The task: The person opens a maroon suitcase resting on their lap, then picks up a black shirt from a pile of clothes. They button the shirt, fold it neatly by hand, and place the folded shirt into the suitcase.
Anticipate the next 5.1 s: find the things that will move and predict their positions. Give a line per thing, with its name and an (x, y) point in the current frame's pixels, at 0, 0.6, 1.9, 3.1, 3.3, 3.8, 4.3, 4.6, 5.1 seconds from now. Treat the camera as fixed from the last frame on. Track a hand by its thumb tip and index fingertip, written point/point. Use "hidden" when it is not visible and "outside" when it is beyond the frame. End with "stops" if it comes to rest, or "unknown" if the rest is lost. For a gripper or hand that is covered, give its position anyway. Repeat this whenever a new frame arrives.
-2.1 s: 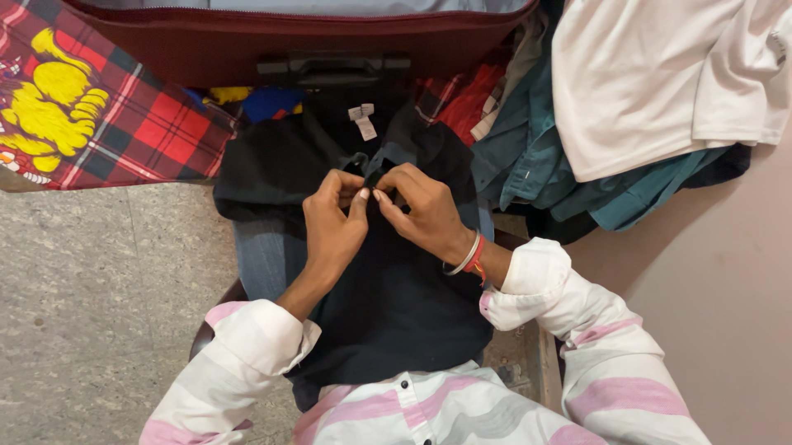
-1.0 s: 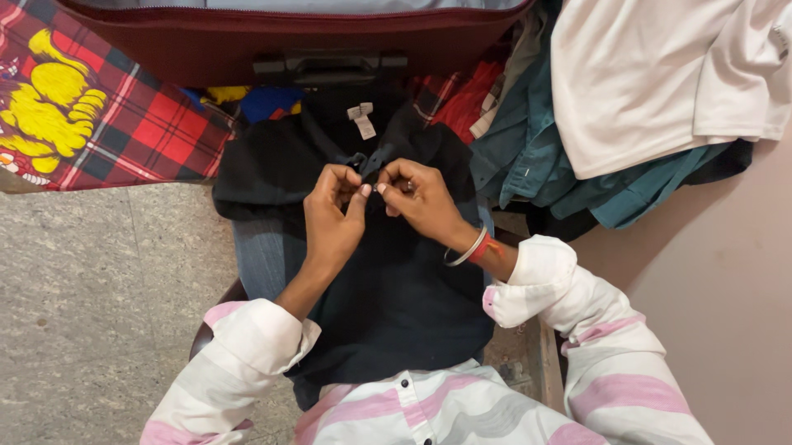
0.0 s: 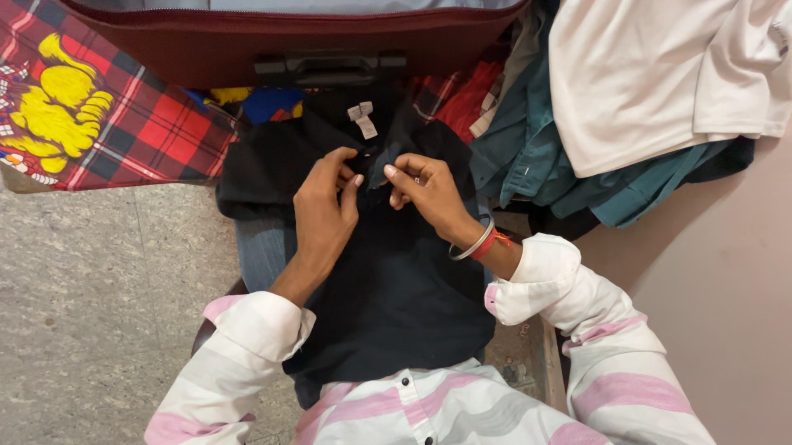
left hand: (357, 175)/(352, 152) (350, 173)/(356, 170) (367, 176)/(365, 168) (357, 172)/(356, 166) (362, 171)/(360, 161) (366, 177)/(360, 160) (356, 174)/(359, 163) (359, 177)/(363, 168) (364, 179)/(366, 174)
right hand: (388, 170)/(387, 181) (380, 185)/(384, 194) (386, 180)/(385, 172) (376, 200)/(370, 172) (377, 198)/(371, 170) (382, 195)/(368, 169) (378, 196)/(366, 174) (378, 189)/(375, 179) (380, 187)/(380, 181)

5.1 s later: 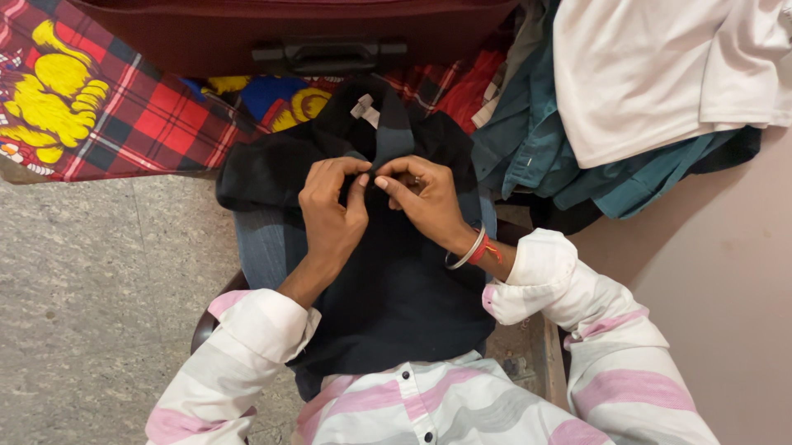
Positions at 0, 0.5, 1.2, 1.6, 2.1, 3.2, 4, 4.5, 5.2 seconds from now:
black polo shirt: (380, 239) (382, 240) (382, 240) (379, 240) (378, 239) (373, 237) (426, 226) (435, 185) (360, 237)
left hand: (363, 173)/(364, 168) (372, 182)/(371, 174) (372, 175)/(370, 175) (370, 176)/(371, 176) (373, 177)/(371, 171) (284, 189)/(271, 169) (380, 287)/(360, 207) (211, 245)/(223, 198) (223, 389)/(220, 343)
right hand: (379, 181)/(379, 175) (381, 180)/(388, 180) (378, 186)/(387, 179) (378, 184)/(385, 177) (384, 180)/(386, 181) (419, 134)/(427, 135) (511, 138)/(514, 131) (642, 77)/(690, 30) (598, 338)/(552, 287)

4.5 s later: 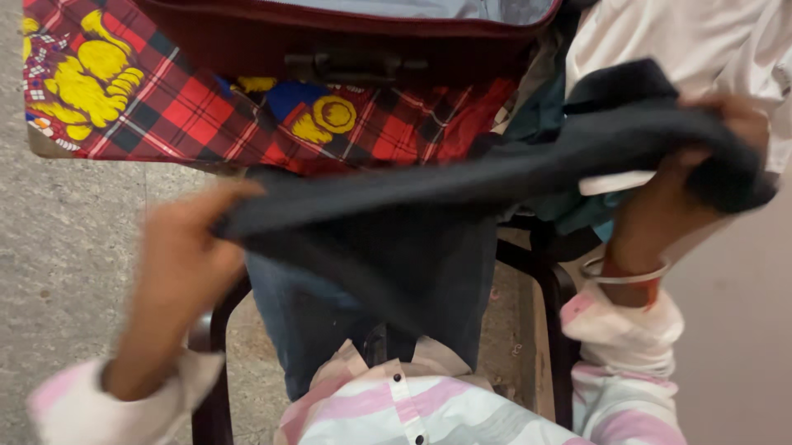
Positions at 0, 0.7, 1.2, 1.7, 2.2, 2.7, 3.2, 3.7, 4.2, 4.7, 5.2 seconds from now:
black polo shirt: (445, 198) (370, 244) (369, 242) (367, 244) (355, 214) (353, 191) (358, 194) (357, 193) (353, 193) (352, 184) (349, 182)
left hand: (237, 227)/(254, 186) (224, 375)/(226, 330) (295, 174)/(278, 114) (278, 151)/(272, 113) (171, 91)/(174, 85) (168, 65)/(183, 56) (332, 163)/(336, 135) (291, 152)/(287, 117) (207, 91)/(190, 61) (186, 80)/(159, 64) (146, 102)/(144, 93)
right hand: (639, 108)/(683, 72) (594, 357)/(552, 306) (491, 157)/(513, 103) (503, 148)/(524, 137) (545, 119)/(569, 83) (527, 69)/(525, 53) (495, 83)/(517, 55) (491, 157)/(501, 139) (495, 131)/(504, 121) (489, 94)/(491, 83) (496, 112)/(498, 95)

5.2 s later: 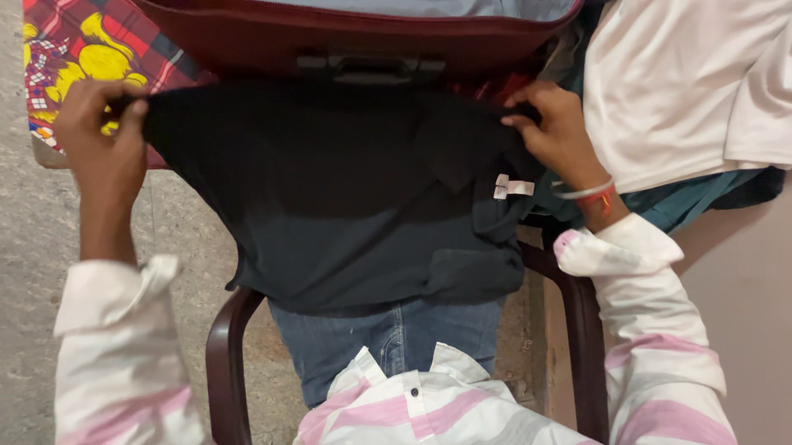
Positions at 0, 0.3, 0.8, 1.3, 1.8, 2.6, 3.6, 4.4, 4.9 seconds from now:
black polo shirt: (353, 192) (362, 220) (367, 230) (368, 233) (345, 180) (370, 149) (371, 154) (358, 155) (367, 157)
left hand: (138, 113)/(135, 104) (149, 195)/(147, 195) (216, 208)/(207, 179) (230, 194)/(220, 182) (140, 120)/(128, 130) (327, 141)/(321, 104) (307, 153)/(296, 106) (321, 257)/(322, 225) (298, 247)/(300, 240)
right hand: (508, 120)/(511, 102) (533, 159)/(525, 148) (484, 207)/(494, 185) (478, 198)/(490, 173) (524, 126)/(537, 116) (431, 130)/(441, 90) (463, 153)/(465, 104) (512, 238)/(497, 199) (527, 228)/(508, 213)

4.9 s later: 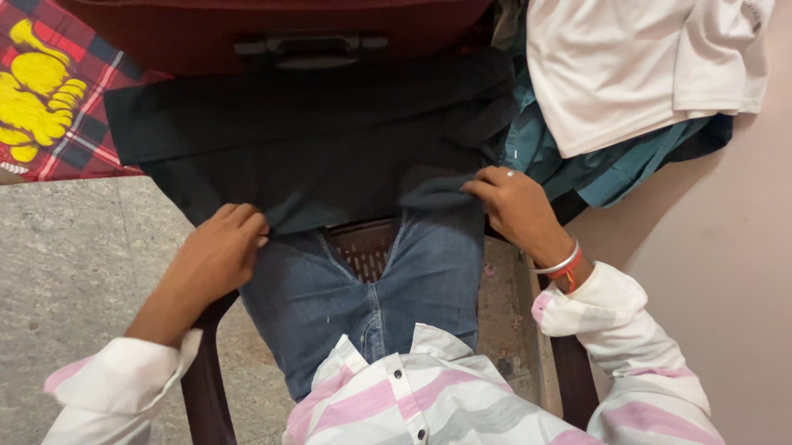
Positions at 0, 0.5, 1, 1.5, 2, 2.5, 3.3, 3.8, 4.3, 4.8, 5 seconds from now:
black polo shirt: (322, 142) (318, 153) (324, 150) (318, 142) (318, 114) (303, 114) (303, 119) (302, 113) (344, 118) (350, 118) (344, 117)
left hand: (260, 238)/(262, 230) (228, 255)/(233, 237) (217, 254)/(219, 216) (127, 210)/(140, 205) (192, 136)/(194, 121) (182, 123)/(156, 88) (161, 132)/(91, 101) (154, 121)/(139, 106) (254, 102)/(244, 87) (246, 126)/(228, 136) (218, 123)/(215, 113)
right hand: (488, 198)/(467, 185) (495, 217)/(473, 206) (478, 223)/(468, 208) (490, 178)/(478, 166) (433, 119)/(435, 85) (384, 136)/(380, 83) (378, 123)/(379, 70) (378, 126)/(379, 77) (377, 128)/(377, 81) (373, 132)/(375, 80) (371, 134)/(371, 82)

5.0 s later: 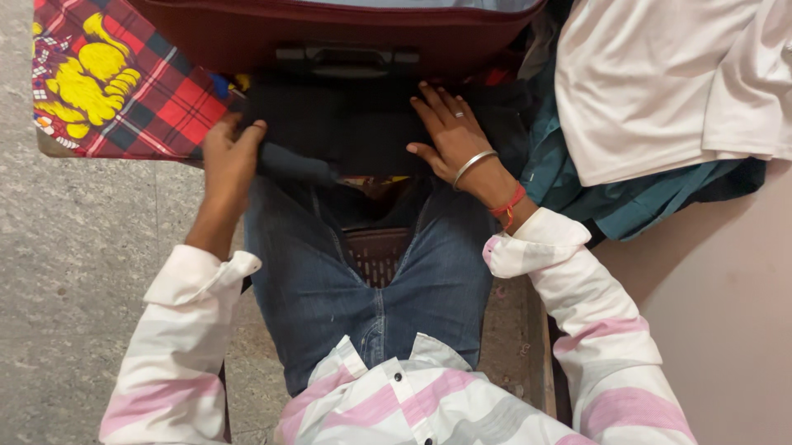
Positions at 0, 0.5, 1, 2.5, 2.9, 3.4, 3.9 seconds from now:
black polo shirt: (384, 129) (372, 122) (402, 125) (351, 124) (350, 126) (357, 173) (363, 169)
left hand: (262, 122)/(260, 112) (268, 112)/(246, 96) (377, 141)/(365, 100) (338, 159)/(291, 139) (338, 166)/(320, 146) (312, 194)/(311, 172) (296, 143)/(300, 124)
right hand: (408, 148)/(415, 97) (422, 139)/(424, 98) (479, 134)/(521, 89) (383, 148)/(376, 128) (409, 125)/(416, 89) (392, 198)/(384, 127) (391, 174)/(390, 132)

